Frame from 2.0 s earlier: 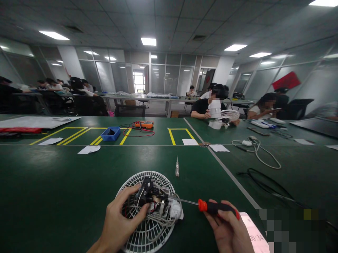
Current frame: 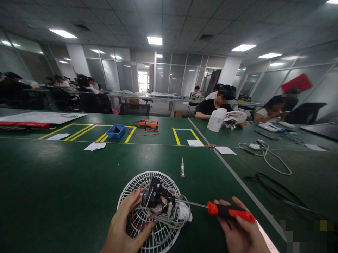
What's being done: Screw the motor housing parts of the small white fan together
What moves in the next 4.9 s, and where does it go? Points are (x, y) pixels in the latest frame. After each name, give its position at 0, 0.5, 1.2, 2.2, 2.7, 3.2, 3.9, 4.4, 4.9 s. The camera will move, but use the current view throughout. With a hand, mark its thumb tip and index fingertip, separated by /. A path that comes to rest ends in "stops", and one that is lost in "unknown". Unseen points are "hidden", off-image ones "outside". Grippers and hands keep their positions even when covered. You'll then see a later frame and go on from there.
left hand: (148, 219)/(139, 191) (150, 222)/(138, 191) (147, 219)/(139, 192) (148, 219)/(139, 192) (146, 215)/(141, 190) (147, 215)/(140, 188) (146, 214)/(140, 190) (144, 212)/(140, 188) (141, 213)/(141, 191)
right hand: (238, 206)/(233, 198) (235, 204)/(234, 197) (235, 200)/(232, 194) (237, 208)/(231, 198) (237, 207)/(234, 205) (236, 207)/(231, 201) (225, 200)/(224, 196) stops

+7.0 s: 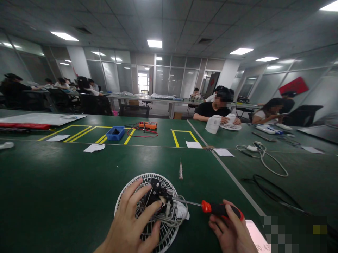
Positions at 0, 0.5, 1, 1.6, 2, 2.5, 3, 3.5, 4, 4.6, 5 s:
left hand: (151, 214)/(160, 201) (156, 207)/(162, 197) (155, 205)/(163, 196) (159, 198)/(158, 176) (161, 197)/(157, 180) (161, 197)/(158, 179) (161, 198)/(158, 180) (161, 199)/(157, 180) (160, 199)/(158, 181) (160, 197)/(160, 181) (161, 200)/(158, 182)
right hand: (225, 203)/(223, 201) (225, 205)/(224, 200) (221, 204)/(224, 198) (221, 206)/(222, 199) (221, 202)/(219, 198) (217, 203)/(218, 199) (215, 204)/(216, 197) (215, 208)/(216, 198) (216, 206)/(215, 198) (217, 202)/(216, 197) (216, 203)/(214, 197)

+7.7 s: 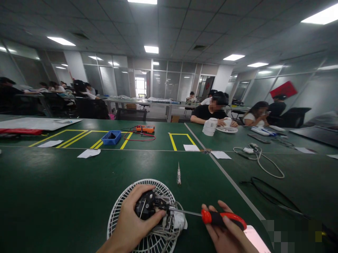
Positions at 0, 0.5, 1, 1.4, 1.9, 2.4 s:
red and black screwdriver: (208, 216) (208, 216) (208, 215) (209, 214) (208, 216) (218, 229)
right hand: (224, 210)/(219, 201) (224, 208)/(218, 204) (224, 213)/(222, 204) (225, 209)/(223, 199) (220, 210)/(220, 203) (230, 207)/(229, 207)

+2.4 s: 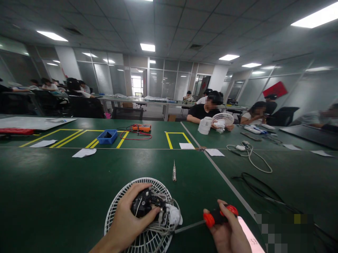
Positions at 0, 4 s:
small white fan grille with motor assembly: (141, 216) (23, 230)
red and black screwdriver: (209, 220) (214, 233)
left hand: (155, 204)/(150, 186) (156, 227)/(158, 204)
right hand: (220, 200)/(220, 200) (199, 220)/(193, 203)

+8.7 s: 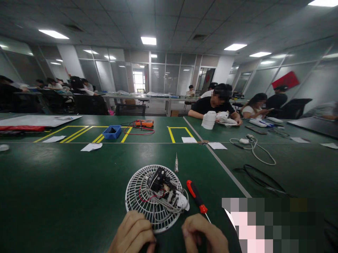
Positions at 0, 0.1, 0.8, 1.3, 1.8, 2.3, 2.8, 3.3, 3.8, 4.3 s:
red and black screwdriver: (203, 208) (203, 208) (203, 208) (199, 209) (196, 205) (193, 207) (194, 206) (194, 207) (197, 204) (204, 198)
left hand: (149, 232)/(153, 239) (144, 232)/(149, 240) (146, 230)/(149, 232) (145, 223)/(148, 229) (144, 222)/(148, 229) (144, 223)/(148, 230) (144, 223)/(148, 229) (144, 222)/(149, 224) (148, 218)/(154, 217) (160, 202)/(167, 194)
right hand: (187, 228)/(186, 233) (197, 211)/(197, 209) (196, 196)/(199, 183) (203, 196)/(201, 181) (205, 198)/(207, 188) (200, 199)/(206, 189) (201, 199)/(207, 189) (204, 204)/(208, 189) (203, 195)/(211, 185) (210, 192)/(216, 190)

